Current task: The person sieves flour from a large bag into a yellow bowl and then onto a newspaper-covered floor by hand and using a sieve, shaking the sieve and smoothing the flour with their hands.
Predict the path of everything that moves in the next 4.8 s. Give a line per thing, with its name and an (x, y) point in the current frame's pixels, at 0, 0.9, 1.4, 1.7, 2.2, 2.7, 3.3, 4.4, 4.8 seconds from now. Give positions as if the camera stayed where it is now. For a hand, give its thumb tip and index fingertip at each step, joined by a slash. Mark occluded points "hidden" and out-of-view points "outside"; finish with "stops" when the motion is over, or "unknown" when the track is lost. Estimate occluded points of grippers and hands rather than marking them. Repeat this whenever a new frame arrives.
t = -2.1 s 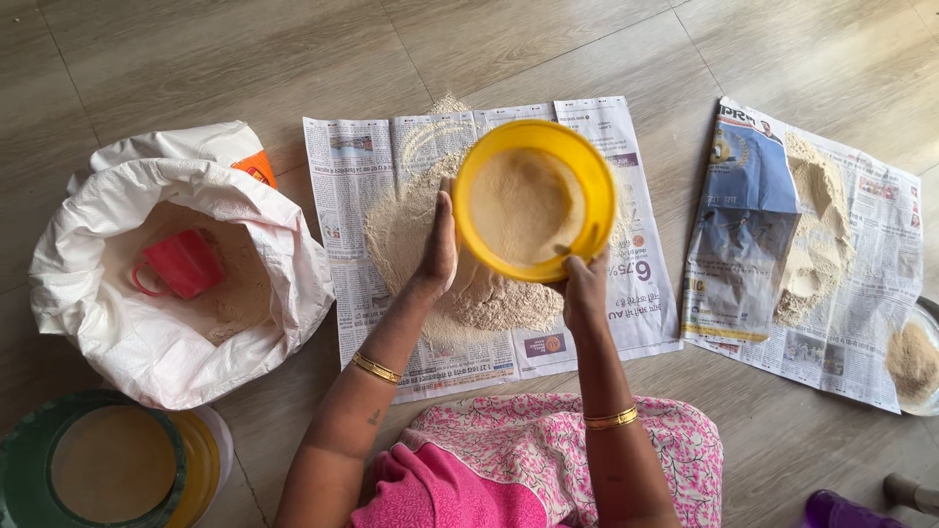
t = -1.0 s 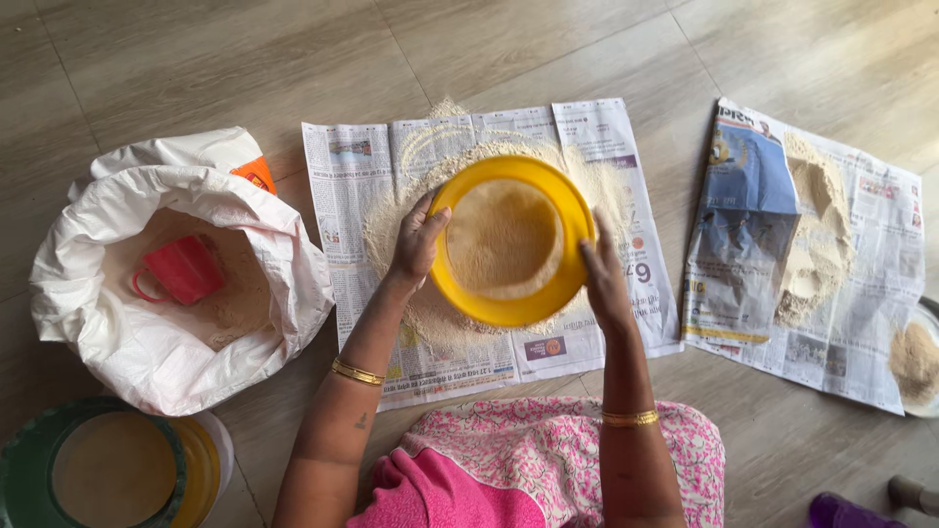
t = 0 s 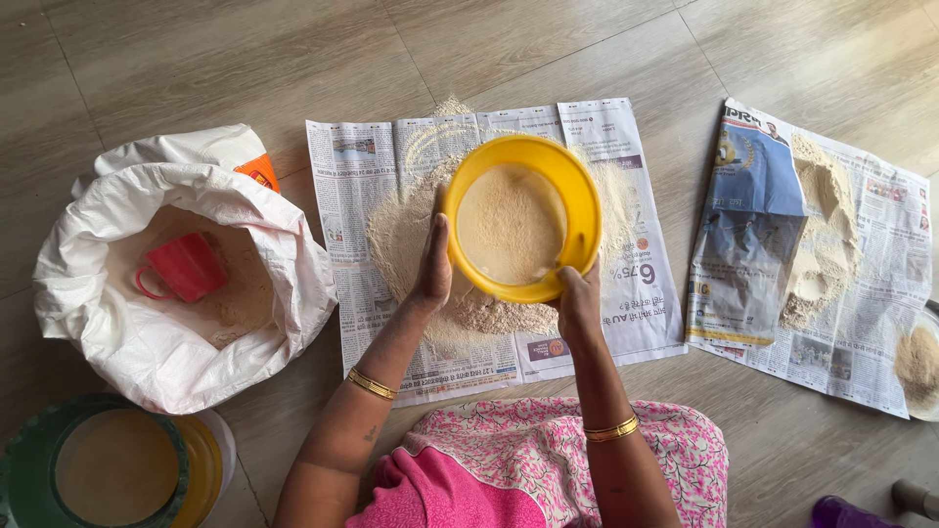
yellow plastic sieve: (521, 219) (522, 224) (566, 202) (550, 205) (511, 218) (527, 202) (528, 213) (548, 202) (595, 201)
left hand: (443, 218)/(444, 185) (444, 217)/(435, 181) (431, 218)/(422, 182) (435, 218)/(426, 183) (443, 226)/(437, 195) (458, 240)/(440, 209) (441, 228)/(430, 192) (441, 235)/(430, 184) (473, 234)/(470, 185)
right hand: (563, 267)/(582, 234) (572, 267)/(586, 234) (574, 267)/(594, 239) (572, 268)/(591, 239) (644, 248)/(658, 230) (557, 264)/(582, 244) (567, 272)/(580, 251) (580, 267)/(607, 245) (609, 267)/(636, 247)

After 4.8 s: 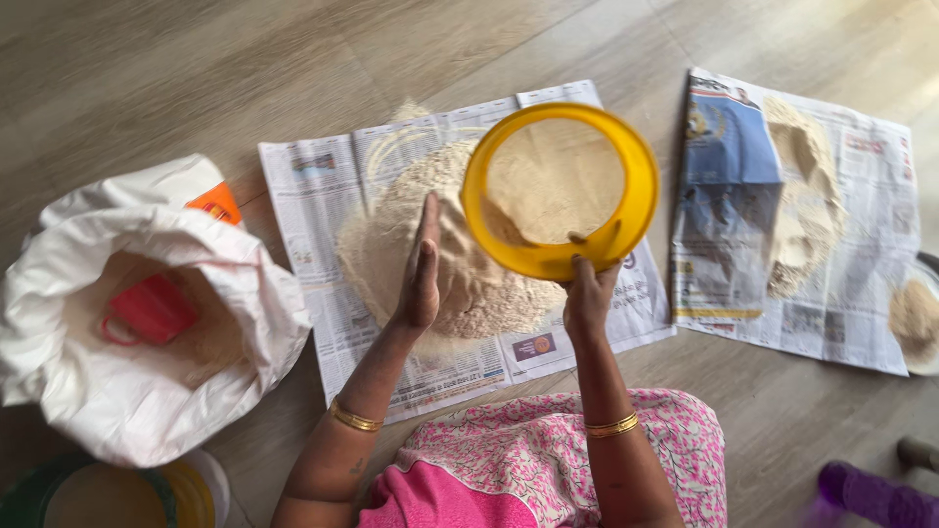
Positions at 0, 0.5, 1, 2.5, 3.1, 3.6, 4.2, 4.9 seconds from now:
yellow plastic sieve: (559, 192) (903, 225) outside (595, 200) (585, 207) (550, 204) (569, 222) (544, 206)
left hand: (428, 243)/(426, 191) (433, 228)/(426, 200) (425, 222)/(415, 200) (401, 256)/(401, 236) (391, 257)/(395, 239) (416, 250)/(399, 225) stops
right hand: (580, 257)/(605, 234) (878, 289)/(932, 290) outside (593, 282)/(602, 248) (590, 299)/(595, 251) (561, 272)/(589, 246) (571, 287)/(572, 269) (552, 279)/(555, 255)

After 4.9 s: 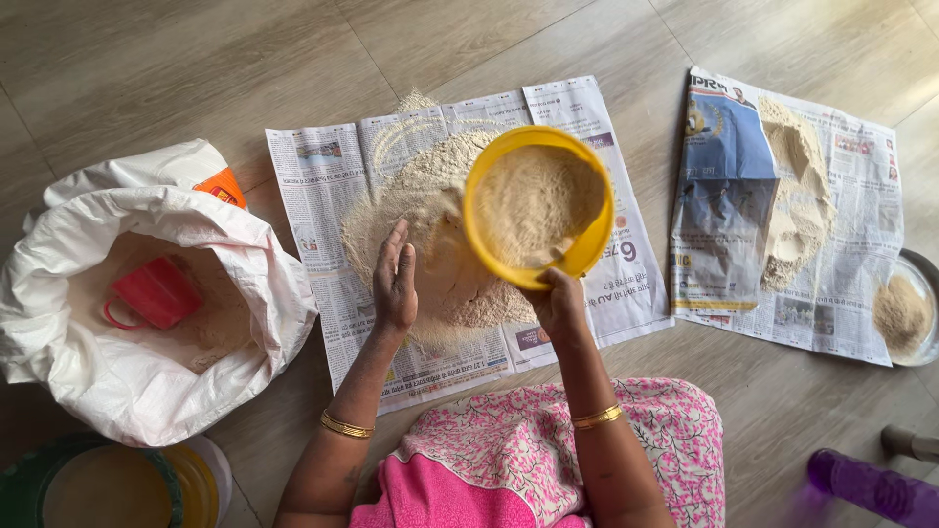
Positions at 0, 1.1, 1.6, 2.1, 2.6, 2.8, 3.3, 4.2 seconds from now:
yellow plastic sieve: (538, 207) (509, 201) (498, 206) (518, 196) (545, 194) (530, 193) (510, 206) (520, 197)
left hand: (405, 250)/(399, 224) (412, 219)/(404, 189) (412, 225)/(410, 192) (414, 226)/(425, 194) (404, 228)/(409, 196) (404, 227)/(413, 194) (416, 226)/(426, 195) (414, 219)/(413, 186)
right hand: (546, 279)/(549, 256) (523, 270)/(521, 261) (520, 269)/(516, 258) (526, 259)/(525, 254) (538, 260)/(528, 259) (540, 262)/(533, 253) (539, 266)/(534, 261) (537, 264)/(532, 253)

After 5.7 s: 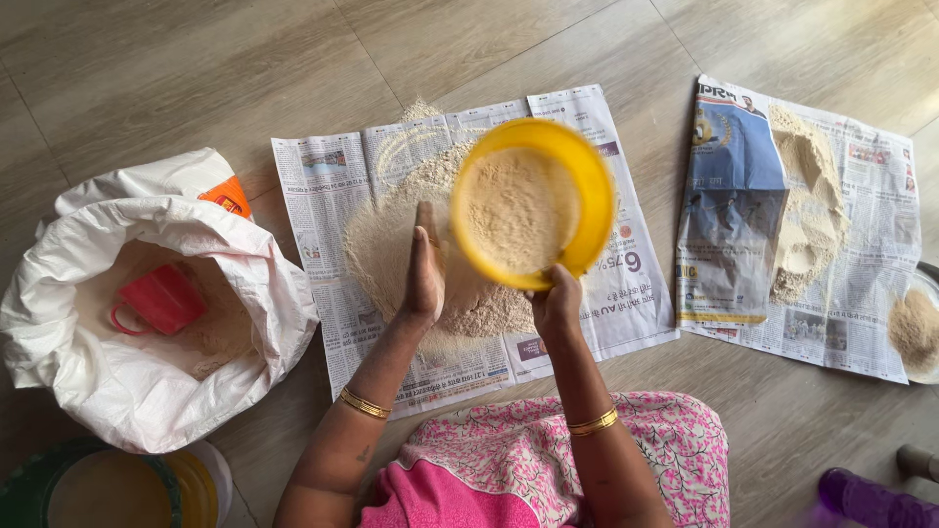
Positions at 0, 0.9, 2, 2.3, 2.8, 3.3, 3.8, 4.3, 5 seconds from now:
yellow plastic sieve: (533, 204) (488, 218) (506, 224) (512, 222) (527, 198) (547, 191) (509, 211) (503, 227) (497, 229)
left hand: (419, 235)/(422, 203) (432, 239)/(417, 210) (418, 237)/(418, 207) (421, 234)/(419, 202) (421, 231)/(423, 198) (412, 228)/(413, 192) (406, 226)/(406, 192) (416, 228)/(419, 196) (432, 232)/(428, 202)
right hand: (547, 268)/(542, 265) (541, 259)/(530, 265) (562, 261)/(590, 229) (566, 263)/(592, 234) (557, 259)/(580, 230) (568, 256)/(594, 227) (562, 256)/(579, 223) (562, 260)/(578, 227) (567, 228)/(571, 202)

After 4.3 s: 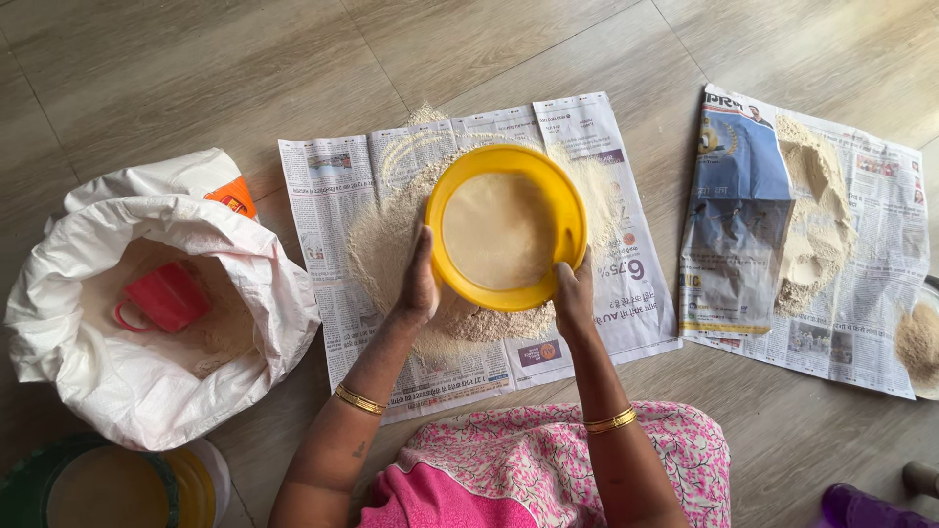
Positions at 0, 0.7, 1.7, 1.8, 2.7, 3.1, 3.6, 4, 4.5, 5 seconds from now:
yellow plastic sieve: (506, 227) (501, 230) (485, 211) (499, 219) (534, 199) (526, 205) (555, 204) (496, 223) (538, 205) (539, 207)
left hand: (420, 227)/(423, 196) (436, 232)/(432, 202) (419, 232)/(414, 214) (413, 228)/(416, 207) (412, 231)/(403, 199) (417, 232)/(417, 201) (405, 237)/(403, 207) stops
right hand: (564, 262)/(581, 229) (570, 230)/(574, 204) (558, 222)/(573, 193) (563, 236)/(572, 206) (558, 266)/(579, 245) (547, 267)/(558, 244) (552, 271)/(569, 249) (543, 274)/(559, 250) (549, 273)/(567, 246) (555, 269)/(569, 249)

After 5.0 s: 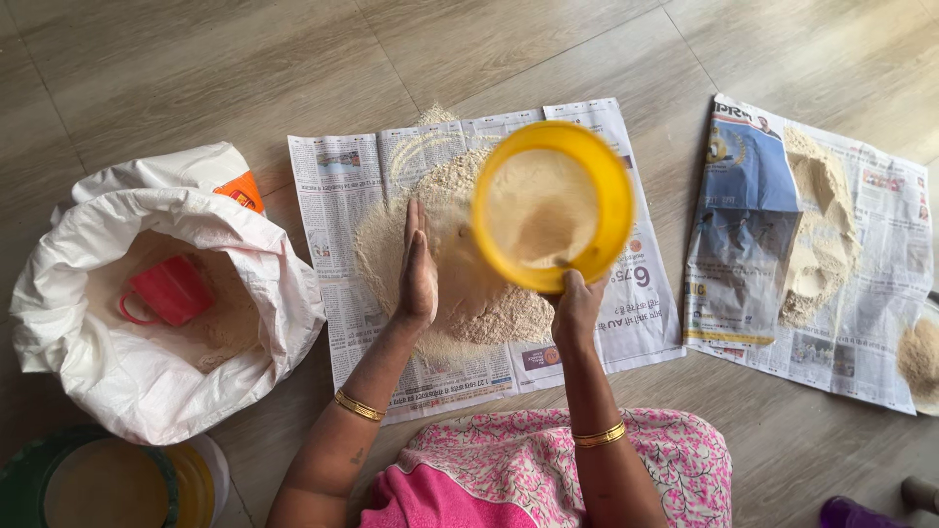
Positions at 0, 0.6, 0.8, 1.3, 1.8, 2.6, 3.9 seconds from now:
yellow plastic sieve: (552, 207) (508, 231) (491, 219) (496, 253) (500, 234) (496, 242) (485, 271)
left hand: (423, 233)/(414, 199) (437, 240)/(432, 206) (428, 250)/(427, 224) (424, 257)/(425, 226) (409, 246)/(401, 207) (395, 291)/(392, 231) (414, 333)/(385, 266)
right hand: (565, 270)/(580, 251) (587, 248)/(577, 234) (677, 258)/(690, 222) (596, 239)/(585, 216) (566, 261)/(572, 239) (594, 275)/(572, 242) (479, 262)/(475, 216)

